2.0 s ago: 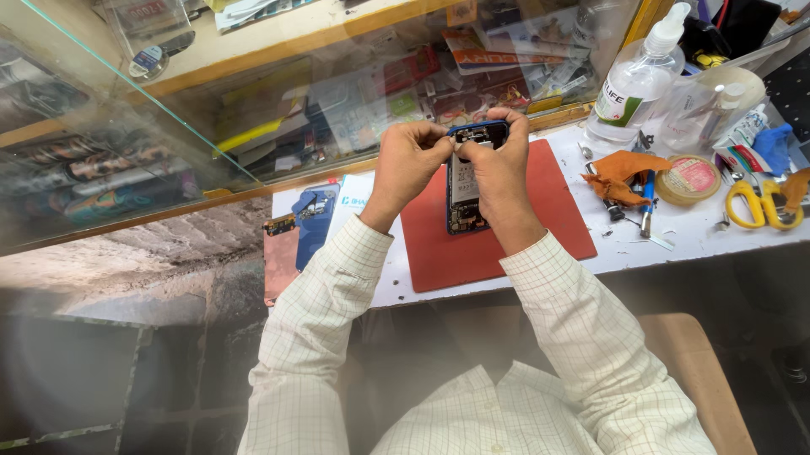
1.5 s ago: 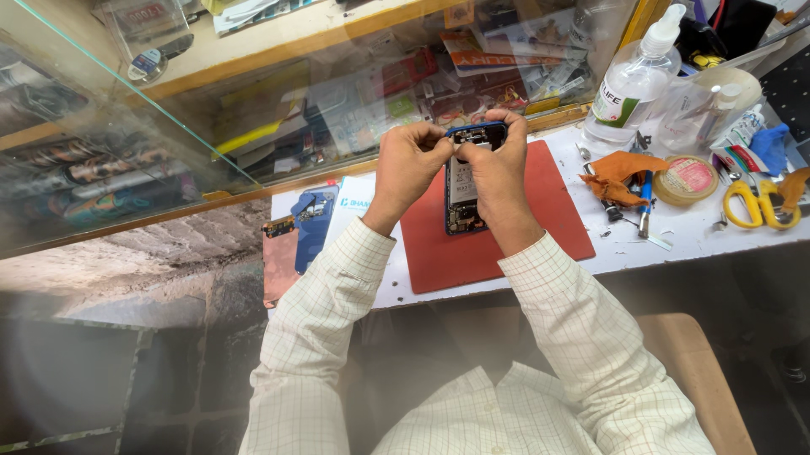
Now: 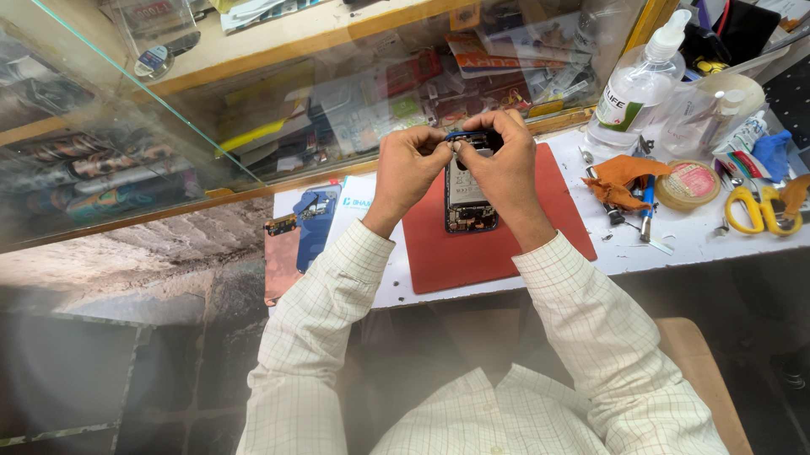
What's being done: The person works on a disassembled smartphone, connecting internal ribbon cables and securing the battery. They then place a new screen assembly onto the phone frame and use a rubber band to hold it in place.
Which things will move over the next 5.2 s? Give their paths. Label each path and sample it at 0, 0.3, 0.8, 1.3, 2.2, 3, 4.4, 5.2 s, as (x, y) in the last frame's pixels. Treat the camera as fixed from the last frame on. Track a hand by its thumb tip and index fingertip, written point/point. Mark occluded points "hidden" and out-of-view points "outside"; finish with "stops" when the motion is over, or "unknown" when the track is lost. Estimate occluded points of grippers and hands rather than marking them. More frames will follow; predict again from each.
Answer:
left hand: (452, 143)/(453, 143) (452, 144)/(452, 144) (450, 144)/(451, 144) (449, 145)/(453, 142) (449, 143)/(451, 143) (448, 143)/(450, 141) (437, 149)/(450, 142) (471, 154)/(450, 116)

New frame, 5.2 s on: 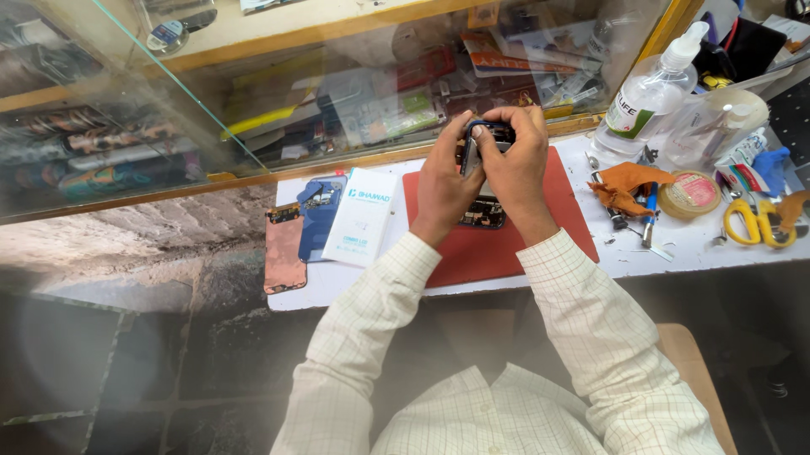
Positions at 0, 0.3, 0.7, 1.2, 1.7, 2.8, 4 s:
left hand: (484, 151)/(467, 112) (483, 149)/(477, 131) (484, 154)/(478, 144) (483, 175)/(464, 116) (480, 154)/(486, 135) (478, 154)/(481, 135) (476, 157)/(478, 138)

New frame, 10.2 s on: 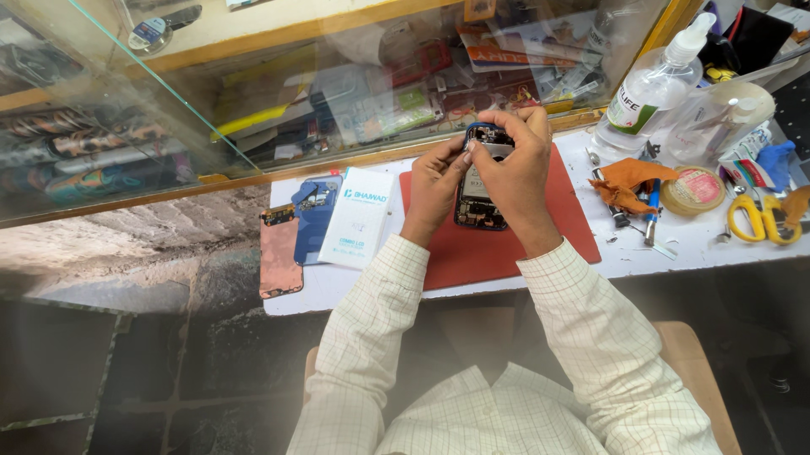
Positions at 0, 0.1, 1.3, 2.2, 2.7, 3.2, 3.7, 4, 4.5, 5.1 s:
right hand: (473, 145)/(483, 120) (472, 143)/(483, 119) (487, 136)/(498, 119) (478, 135)/(494, 126) (478, 135)/(492, 125) (477, 136)/(494, 127) (476, 138)/(493, 129) (477, 144)/(494, 123) (483, 146)/(490, 125) (472, 144)/(490, 126)

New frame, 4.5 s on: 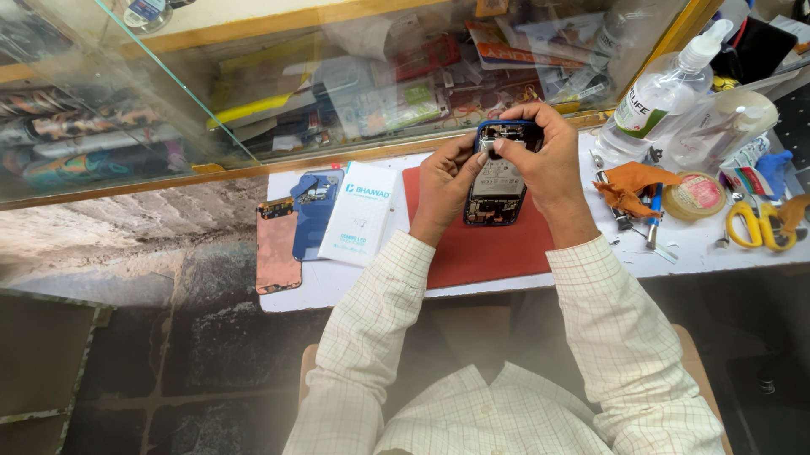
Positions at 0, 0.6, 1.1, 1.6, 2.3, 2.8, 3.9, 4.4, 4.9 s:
left hand: (485, 157)/(484, 133) (484, 157)/(485, 133) (487, 159)/(487, 136) (492, 161)/(487, 135) (502, 166)/(488, 135) (488, 159)/(485, 134) (479, 159)/(482, 140) (475, 142)/(479, 137) (476, 145)/(477, 142)
right hand: (493, 141)/(502, 120) (482, 139)/(502, 121) (486, 146)/(495, 139) (484, 143)/(496, 144) (491, 142)/(498, 143) (492, 135)/(500, 139) (488, 138)/(514, 135) (484, 140)/(513, 140) (480, 143)/(512, 143)

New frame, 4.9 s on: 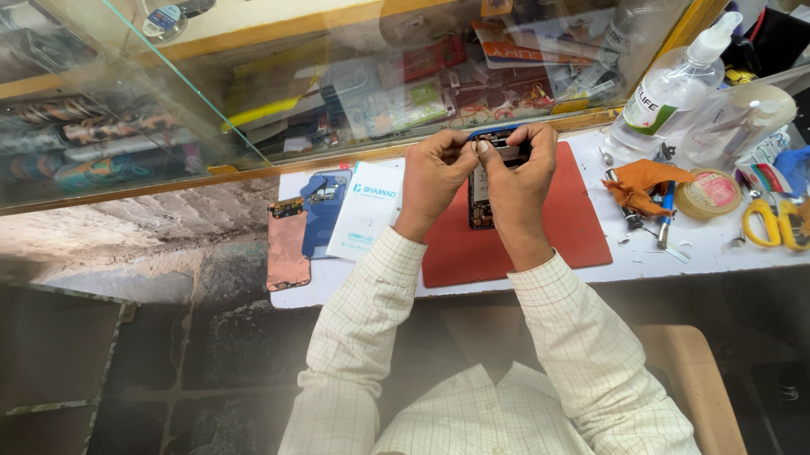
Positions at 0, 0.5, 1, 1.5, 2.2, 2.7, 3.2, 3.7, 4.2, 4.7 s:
left hand: (476, 145)/(477, 142) (472, 142)/(475, 135) (473, 143)/(476, 135) (474, 142)/(477, 134) (462, 135)/(471, 129) (460, 133)/(468, 126) (469, 142)/(473, 136) stops

